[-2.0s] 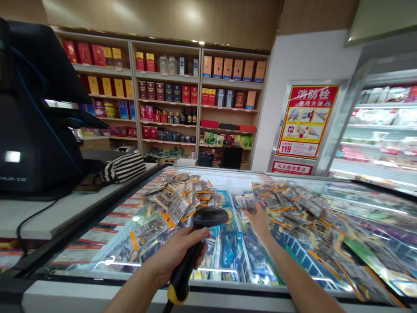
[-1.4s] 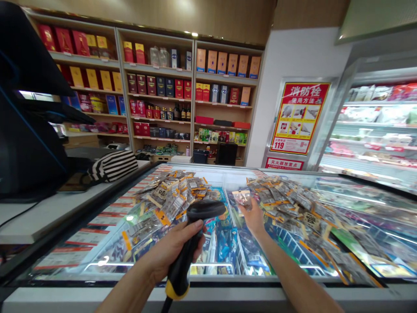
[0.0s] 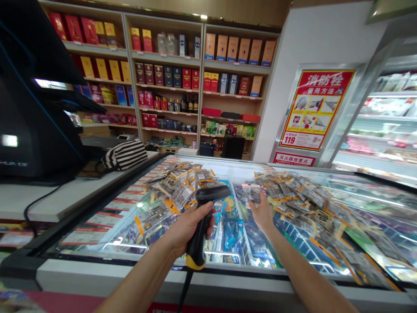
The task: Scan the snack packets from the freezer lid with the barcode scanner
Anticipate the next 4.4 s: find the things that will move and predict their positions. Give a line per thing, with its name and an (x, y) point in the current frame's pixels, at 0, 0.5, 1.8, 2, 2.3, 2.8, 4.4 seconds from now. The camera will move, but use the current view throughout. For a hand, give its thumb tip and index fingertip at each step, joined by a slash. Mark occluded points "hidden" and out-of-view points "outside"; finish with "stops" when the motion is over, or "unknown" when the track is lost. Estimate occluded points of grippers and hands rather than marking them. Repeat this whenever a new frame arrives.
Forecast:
black and yellow barcode scanner: (204, 218) (206, 216) (189, 218) (198, 219) (206, 222) (202, 223) (200, 228)
clear and orange snack packet: (251, 193) (254, 192) (222, 192) hidden hidden hidden hidden
clear and orange snack packet: hidden hidden hidden hidden (271, 207) hidden (251, 192)
left hand: (213, 203)/(214, 213) (212, 200)/(215, 212) (198, 203)/(199, 214) (208, 204)/(207, 217) (214, 207)/(214, 220) (211, 207)/(211, 220) (211, 210)/(213, 222)
right hand: (250, 200)/(256, 192) (251, 200)/(256, 192) (229, 195)/(230, 192) (276, 198)/(280, 197) (275, 204)/(274, 200) unknown

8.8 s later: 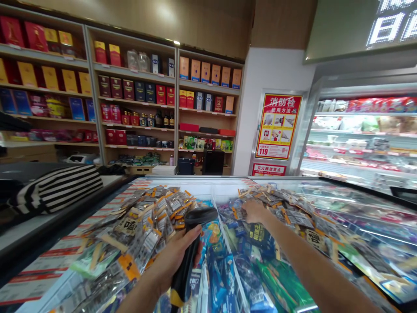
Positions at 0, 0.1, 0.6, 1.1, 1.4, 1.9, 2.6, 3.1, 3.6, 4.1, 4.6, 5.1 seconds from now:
black and yellow barcode scanner: (192, 246) (193, 246) (196, 250) (199, 251) (199, 252) (179, 243) (186, 252) (189, 253) (193, 259) (207, 269) (178, 243) (175, 236)
clear and orange snack packet: hidden hidden hidden hidden hidden (268, 232) (269, 228) (262, 212) (255, 214) (251, 214) (248, 213) (205, 209)
left hand: (202, 226)/(201, 242) (203, 227)/(203, 242) (205, 229)/(205, 246) (206, 233)/(206, 246) (205, 234)/(209, 247) (187, 226)/(191, 237) (199, 236)/(195, 251) (200, 236)/(198, 251) (206, 241)/(202, 257) (218, 259)/(216, 275) (191, 225)/(188, 242) (187, 221)/(183, 238)
right hand: (250, 219)/(243, 211) (246, 222)/(243, 214) (242, 217)/(242, 211) (242, 213)/(243, 208) (242, 213)/(243, 207) unknown

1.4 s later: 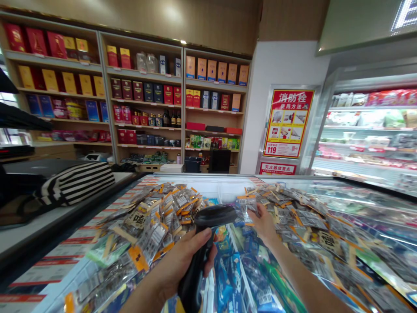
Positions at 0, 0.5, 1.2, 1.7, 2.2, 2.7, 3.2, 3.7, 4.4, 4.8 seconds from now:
black and yellow barcode scanner: (204, 247) (184, 238) (191, 246) (194, 247) (199, 254) (212, 265) (183, 238) (181, 231) (195, 247) (199, 248)
clear and orange snack packet: hidden (277, 231) (278, 227) (270, 210) (262, 211) (259, 211) (255, 211) (211, 204) hidden hidden
clear and orange snack packet: hidden hidden hidden hidden hidden hidden hidden (301, 265) (295, 252) (263, 209)
left hand: (210, 229)/(215, 243) (192, 221)/(196, 232) (205, 231)/(201, 246) (206, 231)/(203, 246) (212, 237)/(208, 253) (224, 256)/(222, 272) (197, 220)/(193, 237) (193, 216)/(189, 233) (211, 230)/(206, 251) (213, 236)/(208, 254)

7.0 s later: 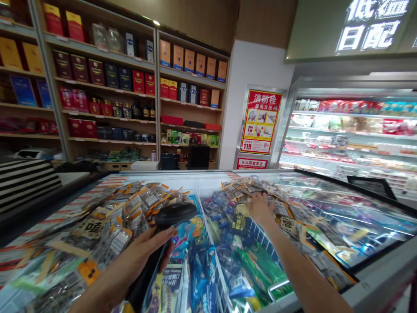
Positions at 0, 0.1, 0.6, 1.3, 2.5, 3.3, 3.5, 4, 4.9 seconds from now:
black and yellow barcode scanner: (160, 244) (164, 246) (167, 251) (171, 253) (154, 242) (168, 253) stops
clear and orange snack packet: hidden hidden (244, 214) (227, 204) hidden hidden hidden hidden hidden
clear and orange snack packet: hidden hidden hidden hidden (246, 224) (245, 222) (227, 209) (223, 209) (222, 211)
left hand: (176, 226)/(173, 247) (179, 228)/(175, 248) (182, 233)/(178, 252) (185, 239)/(181, 256) (167, 222)/(165, 241) (184, 236)/(179, 256) (184, 238)/(181, 250) (184, 238)/(181, 257) (181, 240)/(181, 258)
right hand: (249, 203)/(251, 196) (252, 208)/(254, 200) (250, 217)/(244, 209) (230, 203)/(230, 198) (187, 205)/(192, 199) (239, 213)/(243, 214) (234, 201)/(234, 199) (231, 204)/(232, 199) (231, 205)/(232, 202)

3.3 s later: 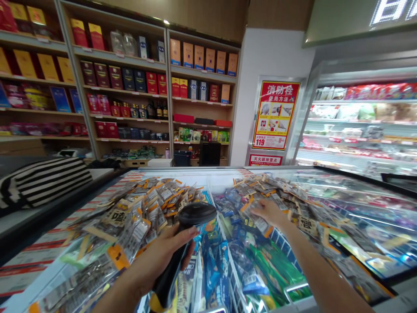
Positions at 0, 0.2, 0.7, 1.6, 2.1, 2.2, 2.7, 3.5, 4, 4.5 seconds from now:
black and yellow barcode scanner: (182, 243) (182, 246) (184, 246) (183, 244) (173, 234) (171, 232) (172, 232) (187, 248) (181, 245) (182, 243)
clear and orange snack packet: (259, 218) (239, 205) (236, 204) (234, 206) hidden hidden hidden hidden hidden hidden
clear and orange snack packet: hidden hidden hidden hidden hidden hidden hidden (253, 214) (240, 201) (240, 201)
left hand: (197, 228)/(193, 247) (197, 230)/(195, 242) (197, 230)/(194, 248) (195, 233)/(194, 249) (184, 216)/(184, 233) (184, 215)/(184, 236) (185, 216)/(184, 233) (200, 234)/(197, 248) (194, 227)/(195, 241) (194, 230)/(193, 248)
right hand: (251, 209)/(256, 211) (246, 197)/(246, 195) (243, 200)/(244, 196) (243, 201)/(244, 199) (217, 189)/(223, 185) (206, 192)/(211, 186) (231, 187)/(235, 184) (249, 212)/(255, 210) (242, 201)/(241, 196) (242, 202)/(241, 196)

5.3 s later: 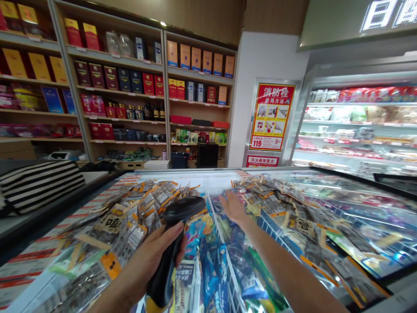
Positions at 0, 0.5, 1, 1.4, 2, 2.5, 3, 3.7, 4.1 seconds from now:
black and yellow barcode scanner: (171, 242) (175, 246) (176, 247) (175, 249) (172, 247) (172, 242) (176, 244) (179, 253) (179, 253)
left hand: (184, 223)/(184, 242) (188, 226)/(189, 244) (188, 229)/(189, 252) (188, 228)/(189, 246) (184, 227)/(185, 249) (184, 223)/(185, 241) (189, 227)/(190, 246) (193, 233)/(192, 251) (192, 235)/(191, 250)
right hand: (221, 197)/(226, 191) (238, 209)/(236, 210) (237, 204)/(238, 203) (238, 203)/(238, 200) (239, 203)/(241, 197) unknown

